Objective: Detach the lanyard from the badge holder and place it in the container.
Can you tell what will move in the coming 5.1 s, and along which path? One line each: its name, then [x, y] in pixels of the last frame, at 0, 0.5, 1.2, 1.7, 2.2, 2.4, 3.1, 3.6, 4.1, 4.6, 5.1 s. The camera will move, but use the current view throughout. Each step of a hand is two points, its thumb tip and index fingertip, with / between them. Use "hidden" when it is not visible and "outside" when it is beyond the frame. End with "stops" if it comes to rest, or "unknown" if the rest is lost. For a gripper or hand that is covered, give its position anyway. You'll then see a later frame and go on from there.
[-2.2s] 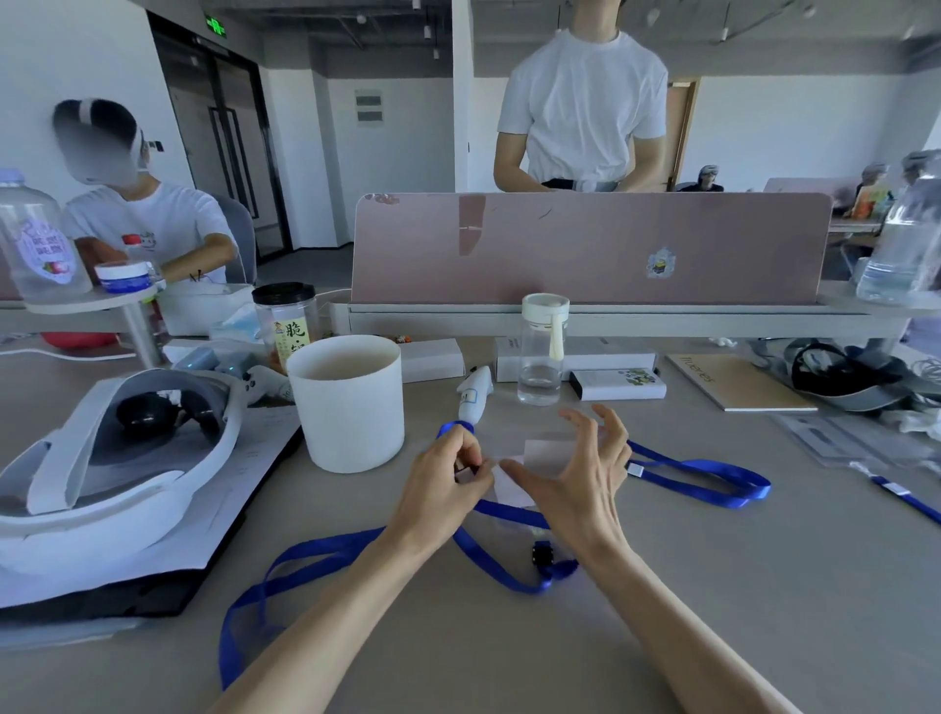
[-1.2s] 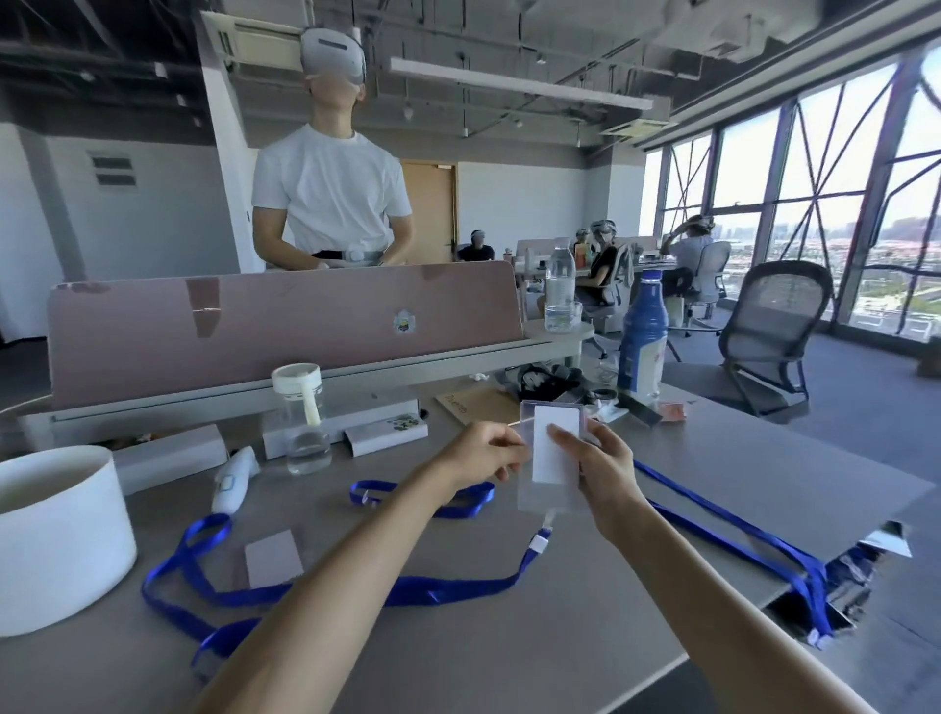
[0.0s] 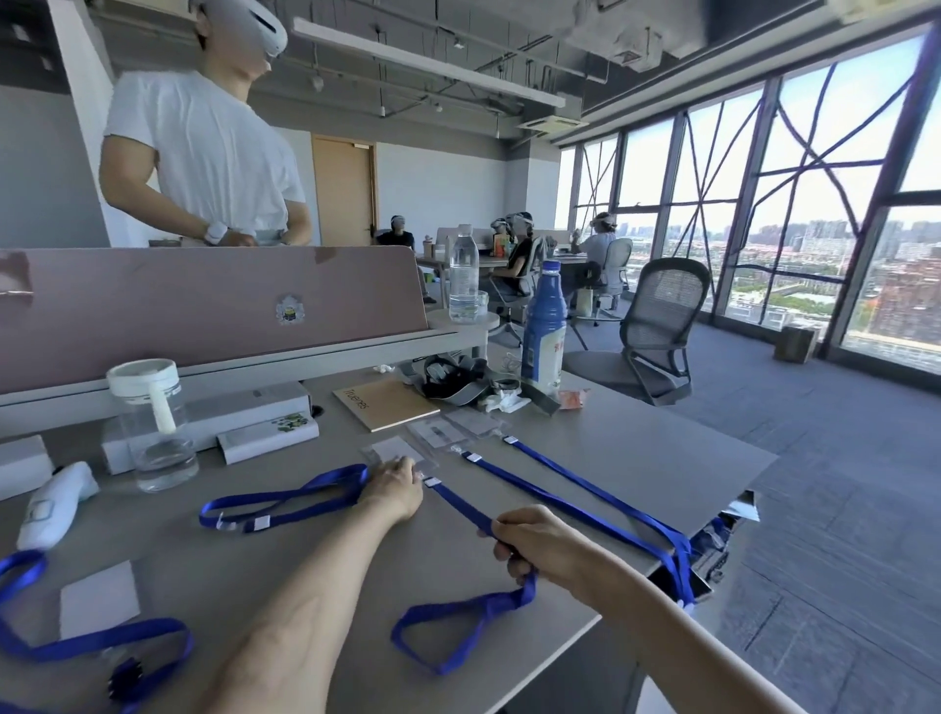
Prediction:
blue lanyard: [493, 589] [507, 586] [548, 526] [556, 534] [559, 531] [560, 541] [537, 529] [432, 488] stops
blue lanyard with black clip: [81, 648] [81, 648] [81, 648] [81, 648] [81, 648] [81, 648] [81, 648] [81, 648] outside outside outside
clear badge holder with white card: [99, 601] [99, 601] [99, 601] [99, 601] [99, 601] [99, 601] [99, 601] [99, 601] [99, 601] [3, 614] [69, 608]
left hand: [417, 469]/[410, 474] [469, 512]/[470, 495] [479, 499]/[464, 505] [496, 509]/[470, 488] [495, 511]/[471, 490] [495, 510]/[470, 491] [478, 529]/[467, 502] [204, 581]/[215, 568] outside/[16, 618] outside outside
right hand: [497, 525]/[482, 544] [511, 520]/[500, 534] [639, 539]/[636, 552] [698, 596]/[679, 569] [696, 574]/[705, 577] [674, 601]/[704, 603] [602, 536]/[619, 562] [266, 560]/[276, 570] [148, 616]/[96, 629] [36, 673]/[61, 621] [45, 673]/[13, 647]

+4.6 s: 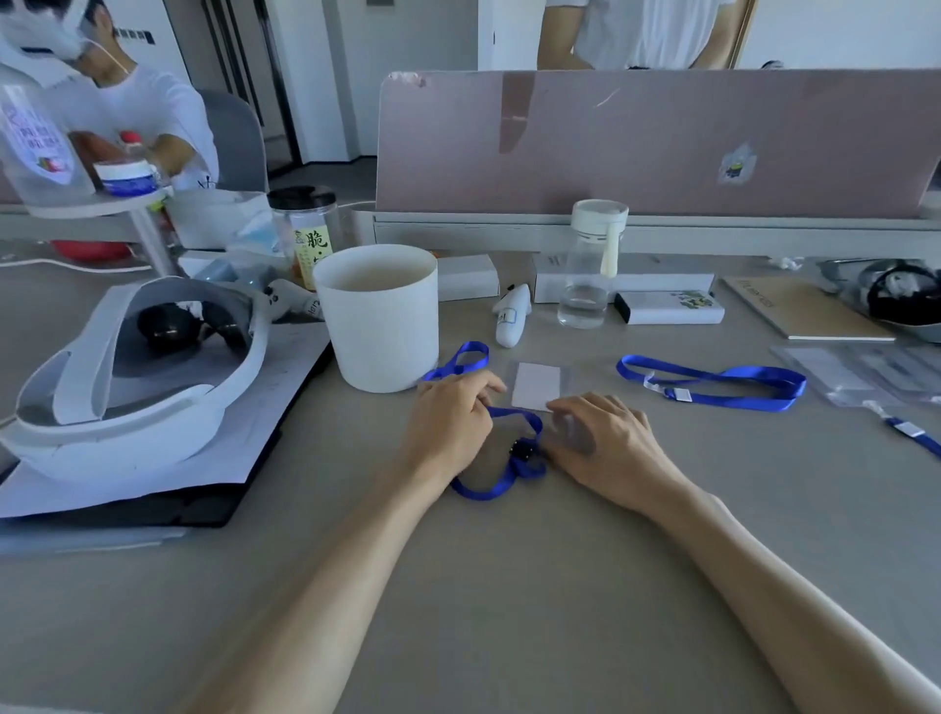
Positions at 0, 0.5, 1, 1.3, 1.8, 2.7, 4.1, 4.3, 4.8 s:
blue lanyard with black clip: [493, 434] [489, 445] [483, 428] [442, 382] [434, 386] [447, 377] stops
clear badge holder with white card: [537, 390] [579, 408] [572, 399] [580, 393] [573, 413] [560, 372] [545, 367] [546, 365] [554, 367]
left hand: [459, 401]/[500, 387] [502, 390]/[516, 391] [461, 382]/[465, 385] [541, 388]/[540, 375] [538, 403]/[536, 405] [544, 394]/[547, 384] [561, 407]/[537, 367] [558, 407]/[535, 370] [556, 415]/[530, 389]
right hand: [540, 441]/[546, 409] [544, 444]/[524, 414] [560, 421]/[559, 412] [571, 408]/[570, 395] [569, 414]/[557, 408] [551, 406]/[567, 400] [562, 417]/[573, 426] [562, 417]/[572, 425] [561, 421]/[578, 430]

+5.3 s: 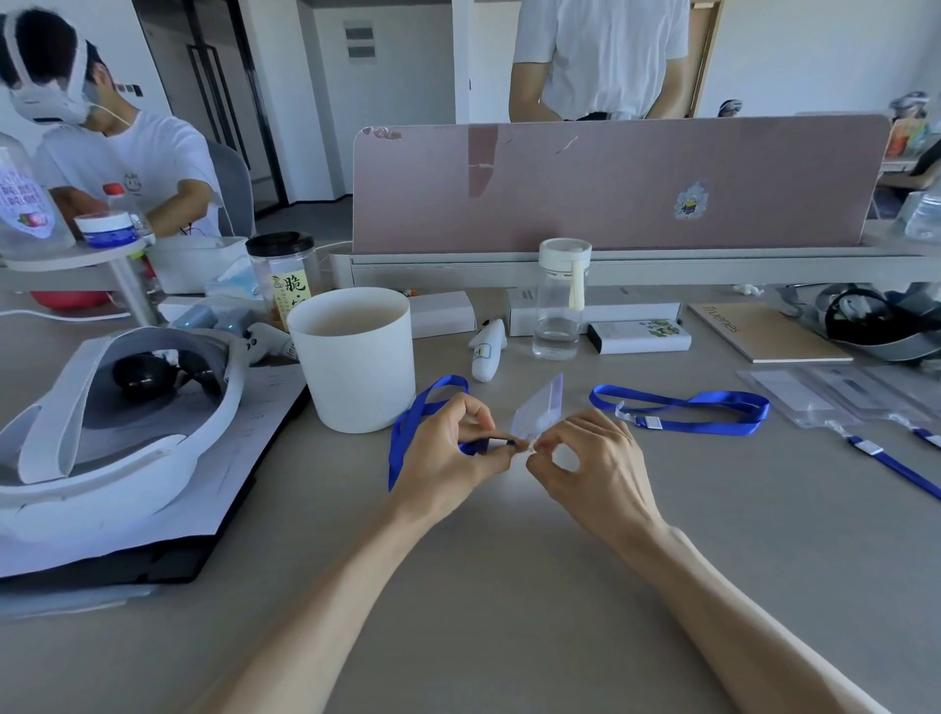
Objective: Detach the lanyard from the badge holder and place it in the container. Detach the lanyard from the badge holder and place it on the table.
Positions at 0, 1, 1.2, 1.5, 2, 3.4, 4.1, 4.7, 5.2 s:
blue lanyard with black clip: [412, 420] [411, 416] [412, 414] [412, 414] [411, 415] [409, 343] [299, 235] [341, 314] hidden
clear badge holder with white card: [538, 411] [537, 432] [533, 437] [530, 448] [530, 478] [543, 467] stops
left hand: [518, 448]/[490, 430] [499, 428]/[487, 425] [490, 424]/[482, 421] [495, 427]/[488, 425] [495, 426]/[483, 429] [392, 280]/[408, 248] [208, 204]/[243, 191] [313, 293]/[323, 261] [501, 330]/[526, 331]
right hand: [539, 459]/[545, 462] [544, 448]/[542, 449] [538, 453]/[538, 453] [525, 452]/[529, 456] [510, 464]/[519, 450] [423, 419]/[415, 387] [374, 220]/[368, 235] [405, 297]/[391, 294] [578, 356]/[572, 371]

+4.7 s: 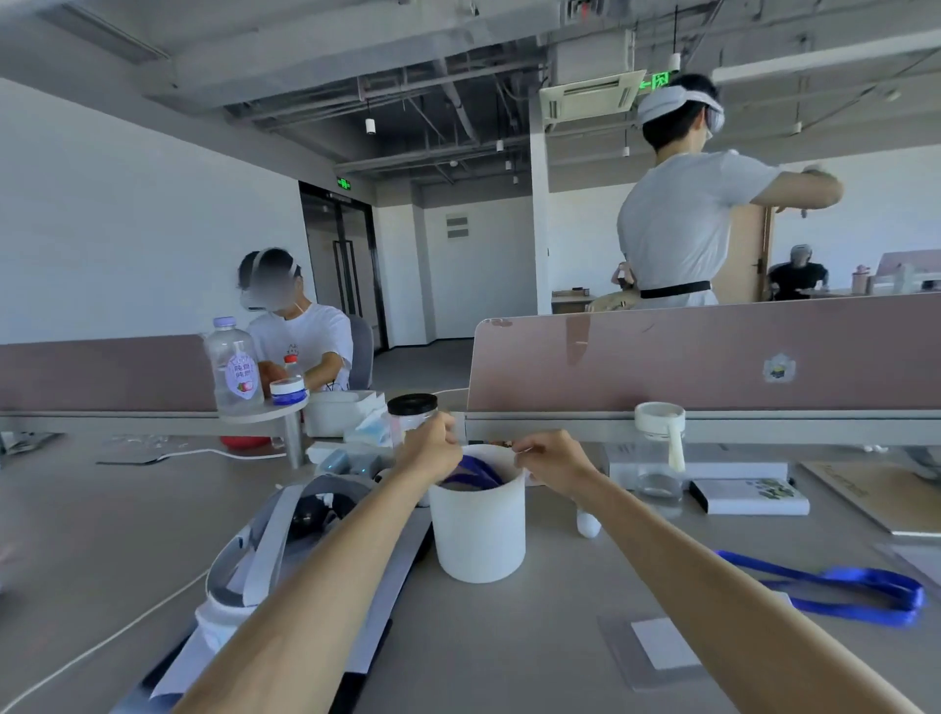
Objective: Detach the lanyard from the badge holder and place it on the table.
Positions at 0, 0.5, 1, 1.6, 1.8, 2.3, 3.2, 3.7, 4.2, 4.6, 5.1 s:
clear badge holder with white card: [657, 648] [657, 648] [657, 648] [657, 648] [637, 618] [595, 590] [568, 529] [575, 536] [571, 537] [584, 544] [579, 537]
blue lanyard: [831, 590] [831, 590] [846, 591] [799, 600] [798, 598] [777, 602] [753, 608] [757, 608] stops
left hand: [450, 454]/[457, 426] [612, 493]/[634, 495] [754, 584]/[749, 581] [658, 612]/[643, 582] [637, 629]/[608, 592] [594, 588]/[572, 601] [566, 536]/[571, 539] [575, 542]/[577, 545] [575, 545]/[576, 555] [634, 581]/[629, 569] [622, 588]/[625, 580]
right hand: [523, 458]/[510, 454] [688, 521]/[683, 535] [850, 643]/[805, 592] [688, 569]/[686, 576] [698, 572]/[694, 586] [661, 594]/[661, 608] [629, 600]/[631, 619] [628, 600]/[626, 619] [628, 599]/[625, 616] [637, 592]/[628, 599] [636, 594]/[630, 605]

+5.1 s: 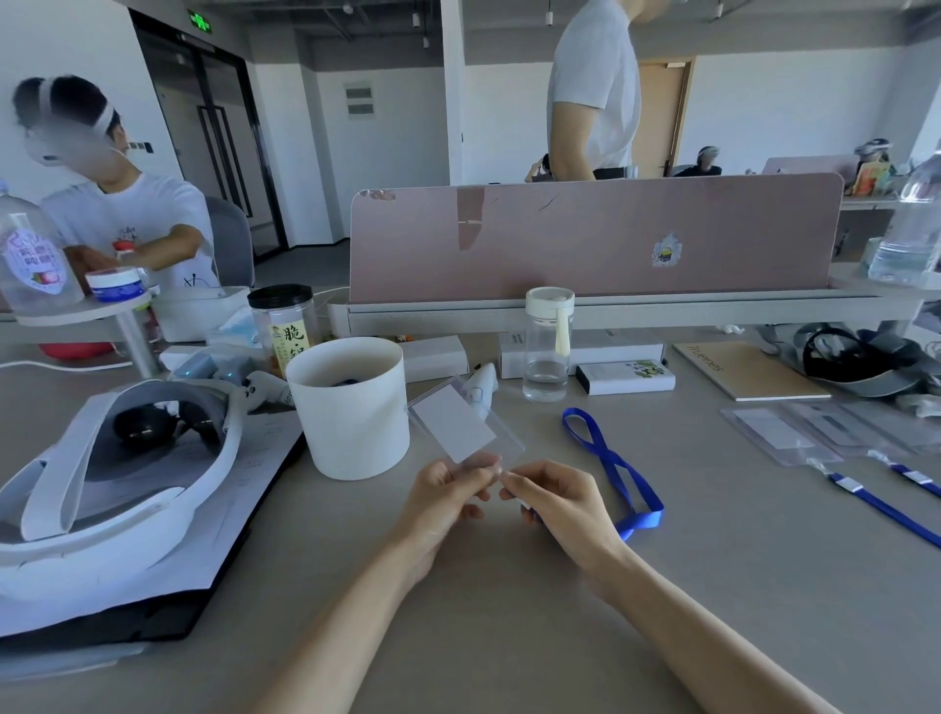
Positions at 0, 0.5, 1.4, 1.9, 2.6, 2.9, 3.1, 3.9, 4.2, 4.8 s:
clear badge holder with white card: [462, 425] [465, 427] [463, 432] [495, 422] [680, 428] stops
blue lanyard: [617, 471] [619, 473] [617, 472] [612, 468] [936, 637] [939, 637] [923, 631] outside outside outside
left hand: [495, 470]/[499, 462] [496, 475]/[502, 467] [501, 468]/[496, 463] [546, 462]/[525, 452] [720, 459]/[704, 456] [696, 438]/[689, 445] [702, 452]/[707, 445] [777, 500]/[751, 468] [813, 540]/[803, 501] [844, 574]/[831, 534]
right hand: [505, 475]/[501, 485] [508, 479]/[502, 487] [512, 472]/[506, 486] [579, 468]/[568, 505] [894, 487]/[873, 527] [914, 518]/[877, 537] [884, 519]/[858, 536] outside outside outside

